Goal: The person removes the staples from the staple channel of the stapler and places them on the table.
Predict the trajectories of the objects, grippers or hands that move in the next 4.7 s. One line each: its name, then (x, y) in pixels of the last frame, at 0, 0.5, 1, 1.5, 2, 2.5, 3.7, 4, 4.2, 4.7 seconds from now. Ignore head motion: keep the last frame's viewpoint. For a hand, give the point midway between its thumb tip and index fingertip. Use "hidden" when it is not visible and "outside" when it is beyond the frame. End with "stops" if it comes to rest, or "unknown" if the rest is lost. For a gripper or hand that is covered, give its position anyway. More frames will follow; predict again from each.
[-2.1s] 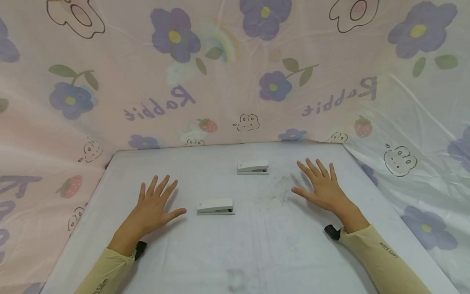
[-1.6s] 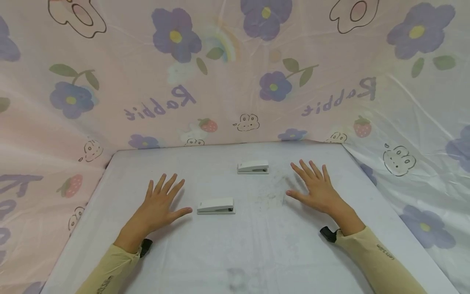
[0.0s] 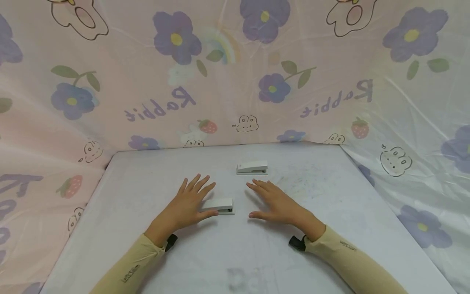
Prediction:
white stapler: (217, 206) (217, 206) (217, 206) (225, 206) (226, 206) (226, 205) (212, 207) (209, 206) stops
left hand: (218, 199) (225, 202) (228, 206) (227, 207) (227, 207) (227, 207) (202, 195) (195, 199) (189, 201) (184, 207)
right hand: (251, 201) (243, 206) (237, 210) stops

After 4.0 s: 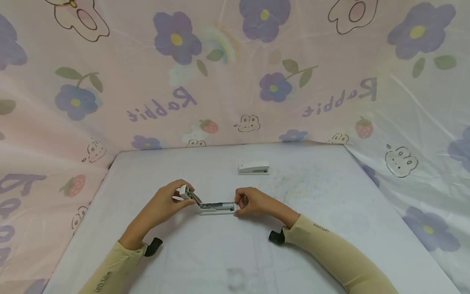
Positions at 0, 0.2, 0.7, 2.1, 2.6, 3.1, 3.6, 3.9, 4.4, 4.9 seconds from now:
left hand: (196, 199) (190, 201) (185, 206) (221, 210) stops

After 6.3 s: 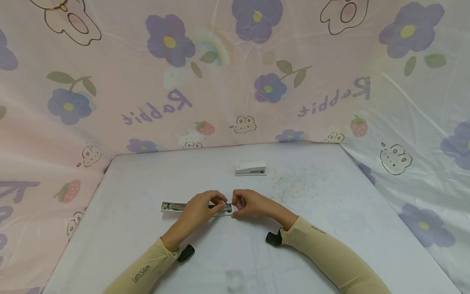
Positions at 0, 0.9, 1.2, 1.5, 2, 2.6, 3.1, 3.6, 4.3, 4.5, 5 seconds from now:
white stapler: (211, 207) (210, 211) (207, 212) (204, 211) (204, 211) (205, 212) (219, 213) stops
strip of silver staples: (227, 205) (224, 209) (221, 219) (219, 225) stops
left hand: (227, 206) (221, 213) (218, 220) (218, 226) (215, 227) (213, 230) (218, 224) (233, 200) (252, 173) (255, 170) (257, 167)
right hand: (235, 213) (235, 213) (235, 213) (235, 213) (235, 213) (235, 213) (237, 209) (260, 174) (271, 166) (270, 168) (267, 172)

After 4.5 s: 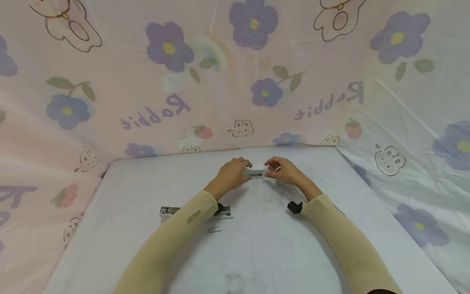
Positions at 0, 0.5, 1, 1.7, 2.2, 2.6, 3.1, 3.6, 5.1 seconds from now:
white stapler: (253, 173) (255, 172) (258, 173) (259, 172) (256, 172) (250, 171) (247, 172) (244, 171) (239, 173)
left hand: (253, 173) (255, 170) (258, 169) (257, 171) (257, 167) (252, 164) (244, 163) (237, 161) (228, 170)

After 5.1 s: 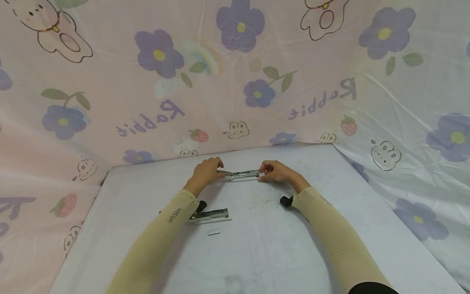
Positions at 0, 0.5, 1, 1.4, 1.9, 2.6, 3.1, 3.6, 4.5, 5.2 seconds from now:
strip of silver staples: (253, 172) (253, 172) (253, 172) (253, 172) (253, 173) (254, 173) (254, 172) (254, 173) (251, 172) (247, 185)
left hand: (225, 173) (243, 175) (248, 176) (249, 176) (251, 175) (251, 175) (252, 173) (254, 172) (250, 172) (247, 185)

